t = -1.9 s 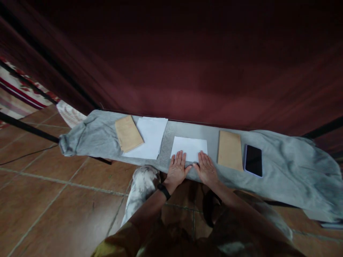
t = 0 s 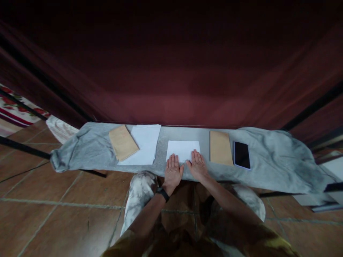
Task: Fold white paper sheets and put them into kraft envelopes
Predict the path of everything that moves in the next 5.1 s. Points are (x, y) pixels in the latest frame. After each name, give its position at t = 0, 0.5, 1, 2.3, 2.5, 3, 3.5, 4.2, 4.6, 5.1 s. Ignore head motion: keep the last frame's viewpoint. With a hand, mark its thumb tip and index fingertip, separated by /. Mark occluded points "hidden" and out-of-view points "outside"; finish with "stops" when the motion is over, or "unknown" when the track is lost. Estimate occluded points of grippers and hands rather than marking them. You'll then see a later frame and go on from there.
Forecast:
left hand: (181, 166)/(177, 156) (176, 160)/(172, 152) (181, 154)/(183, 146) (174, 149)/(169, 142) (179, 149)/(177, 142) (188, 149)/(188, 144) (183, 149)/(183, 143) (180, 150)/(175, 143) (178, 154)/(172, 146) (177, 156)/(170, 148)
right hand: (187, 161)/(193, 153) (191, 155)/(195, 149) (184, 153)/(185, 147) (192, 148)/(197, 143) (191, 149)/(194, 142) (191, 150)/(189, 143) (186, 151)/(186, 145) (189, 150)/(196, 143) (191, 150)/(197, 143) (189, 153)/(193, 145)

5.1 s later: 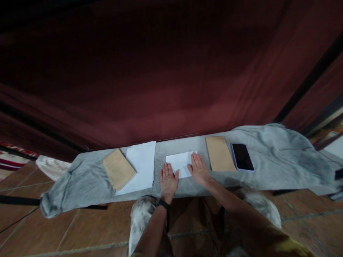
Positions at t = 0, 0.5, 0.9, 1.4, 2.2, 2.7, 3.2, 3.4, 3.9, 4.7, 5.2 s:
left hand: (177, 171)/(169, 164) (178, 172)/(169, 164) (180, 175)/(179, 166) (181, 177)/(184, 170) (181, 177)/(183, 170) (182, 174)/(183, 165) (186, 163)/(185, 156) (186, 161)/(184, 154) (180, 162)/(176, 155) (181, 163)/(177, 157) (182, 162)/(183, 156)
right hand: (189, 166)/(192, 156) (187, 173)/(188, 163) (192, 172)/(193, 162) (198, 172)/(199, 163) (187, 178)/(185, 169) (186, 171)/(184, 164) (189, 164)/(186, 158) (190, 162)/(189, 155) (191, 160)/(194, 153) (192, 159)/(194, 152) (185, 162)/(184, 156)

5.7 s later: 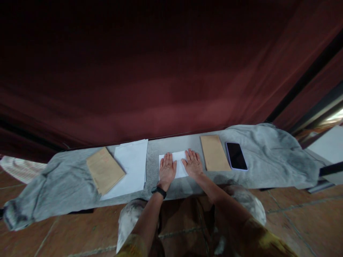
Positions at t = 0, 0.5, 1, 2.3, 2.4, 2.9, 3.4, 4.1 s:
left hand: (174, 163)/(171, 155) (170, 168)/(163, 161) (170, 172)/(163, 164) unknown
right hand: (183, 160)/(186, 152) (186, 160)/(191, 152) (178, 173)/(178, 162) (190, 172)/(193, 161) (189, 172)/(191, 161) (177, 179)/(177, 168) (184, 173)/(186, 162) (183, 172)/(186, 161)

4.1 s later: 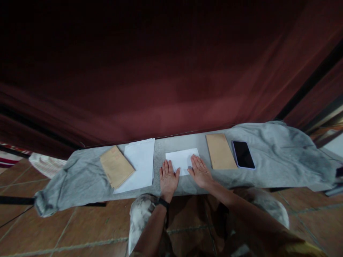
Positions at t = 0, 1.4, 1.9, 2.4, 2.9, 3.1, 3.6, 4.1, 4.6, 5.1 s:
left hand: (178, 169)/(169, 161) (182, 164)/(181, 155) (179, 161)/(178, 152) (176, 161)/(172, 153) (172, 163)/(166, 156) (177, 167)/(175, 158) (177, 168)/(172, 160) (172, 170)/(165, 163) (183, 165)/(182, 157) (186, 157)/(186, 151)
right hand: (189, 169)/(191, 158) (185, 160)/(185, 153) (182, 159)/(182, 151) (188, 157)/(192, 150) (191, 158)/(195, 150) (184, 165)/(184, 156) (188, 163)/(190, 154) (192, 162)/(196, 153) (187, 166)/(188, 157) (187, 159)/(185, 151)

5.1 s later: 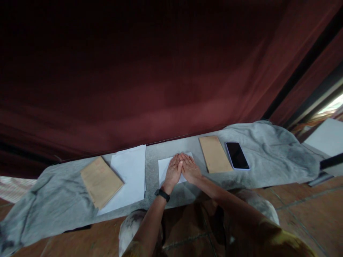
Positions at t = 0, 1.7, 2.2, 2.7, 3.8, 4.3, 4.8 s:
folded white paper sheet: (176, 168) (176, 170) (164, 160) (178, 169) (180, 177) (181, 174) (181, 174)
left hand: (181, 162)/(180, 156) (164, 174)/(162, 172) (151, 167)/(151, 169) (179, 187)/(183, 185) (174, 200)/(182, 188) (183, 194)/(182, 180) (177, 166)/(173, 157)
right hand: (182, 165)/(180, 157) (188, 164)/(193, 154) (189, 158)/(191, 152) (193, 151)/(190, 147) (181, 166)/(179, 158) (180, 175)/(177, 166) (183, 170)/(180, 162)

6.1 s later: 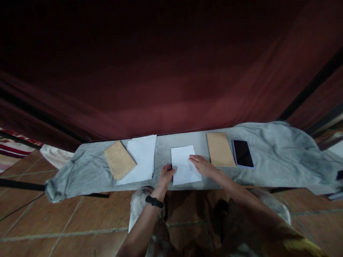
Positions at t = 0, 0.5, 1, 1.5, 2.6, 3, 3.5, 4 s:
folded white paper sheet: (185, 164) (184, 162) (184, 160) (183, 156) stops
left hand: (175, 168)/(173, 165) (174, 170)/(170, 163) (175, 172)/(174, 165) (173, 165)/(173, 166) (174, 163)/(173, 165) (174, 163)/(173, 165) (185, 168)/(185, 160) (189, 174)/(187, 163)
right hand: (197, 165)/(188, 160) (200, 166)/(189, 163) (197, 166)/(191, 164) (195, 160)/(193, 157) (197, 160)/(193, 153) (190, 164)/(187, 157) (188, 169)/(185, 160) (190, 167)/(192, 156)

